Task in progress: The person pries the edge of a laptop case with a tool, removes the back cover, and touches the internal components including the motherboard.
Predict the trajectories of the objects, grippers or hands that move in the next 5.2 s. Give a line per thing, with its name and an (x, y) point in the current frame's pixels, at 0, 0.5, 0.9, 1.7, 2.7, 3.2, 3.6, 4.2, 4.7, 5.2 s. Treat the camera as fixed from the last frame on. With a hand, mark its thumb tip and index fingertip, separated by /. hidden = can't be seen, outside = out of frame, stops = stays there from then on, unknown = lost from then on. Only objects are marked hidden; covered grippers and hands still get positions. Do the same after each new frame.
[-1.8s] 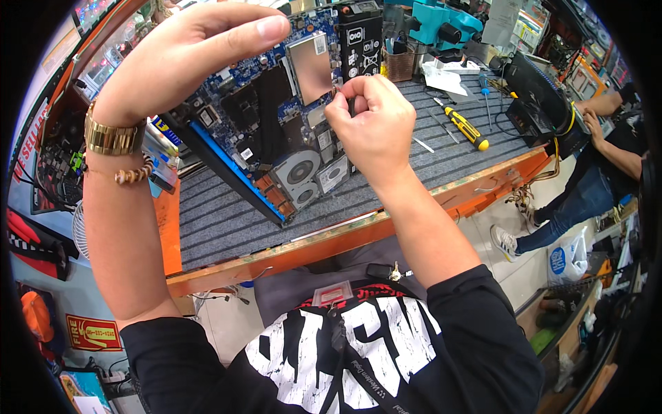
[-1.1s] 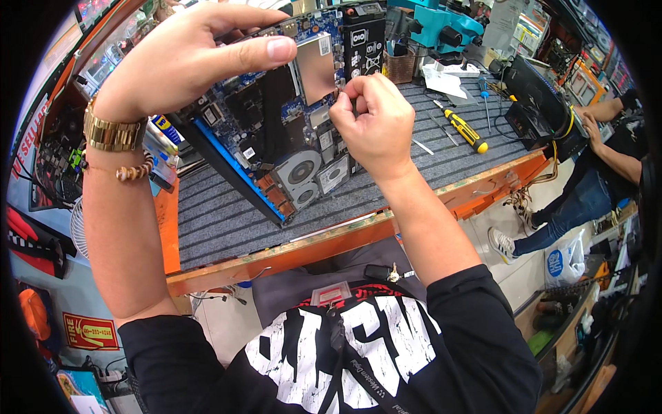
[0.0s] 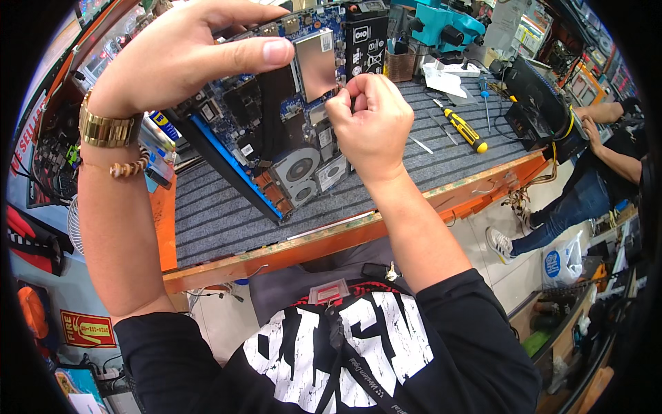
left hand: (279, 61)/(287, 30) (282, 63)/(289, 28) (282, 59)/(288, 24) (286, 67)/(290, 29) (286, 71)/(291, 23) (285, 70)/(293, 25) (286, 73)/(295, 30) (284, 79)/(297, 27) (286, 74)/(293, 27) (285, 71)/(290, 28)
right hand: (343, 96)/(353, 99) (344, 96)/(354, 99) (349, 97)/(355, 96) (347, 97)/(353, 94) (347, 97)/(355, 99) (346, 92)/(354, 93) (345, 94)/(352, 94) (345, 94)/(356, 97) (359, 99)/(367, 96) (346, 89)/(363, 83)

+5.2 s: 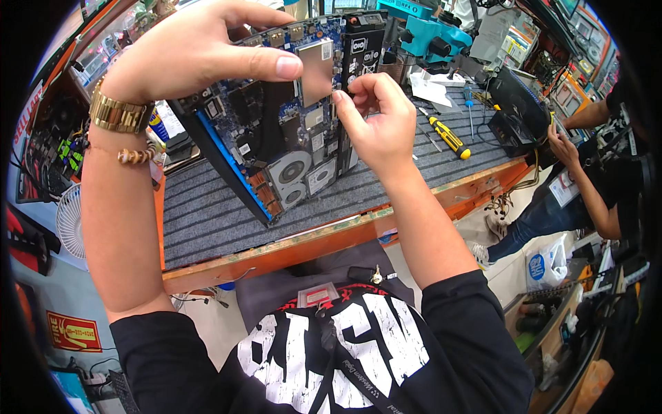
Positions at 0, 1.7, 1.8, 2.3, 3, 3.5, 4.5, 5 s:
left hand: (289, 76)/(292, 36) (288, 76)/(290, 37) (288, 76)/(290, 37) (289, 75)/(291, 36) (286, 75)/(290, 37) (286, 76)/(286, 35) (274, 76)/(271, 31) (268, 73)/(263, 29)
right hand: (339, 96)/(355, 91) (338, 98)/(351, 89) (340, 98)/(351, 90) (336, 101)/(348, 93) (346, 101)/(352, 90) (345, 108)/(344, 93) (350, 104)/(359, 89) (348, 104)/(368, 95)

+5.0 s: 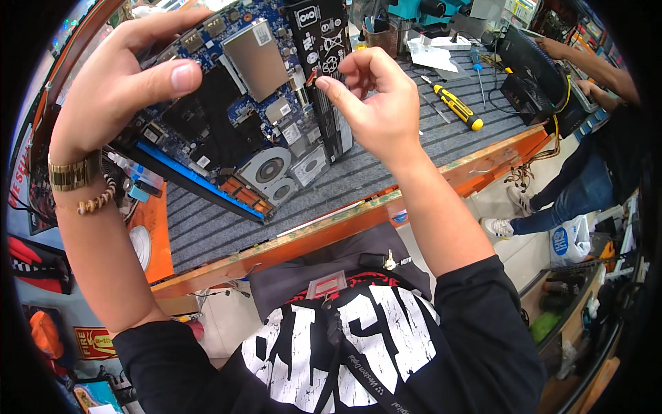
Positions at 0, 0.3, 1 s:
right hand: (320, 85)/(343, 70) (321, 82)/(345, 76) (334, 121)/(332, 114)

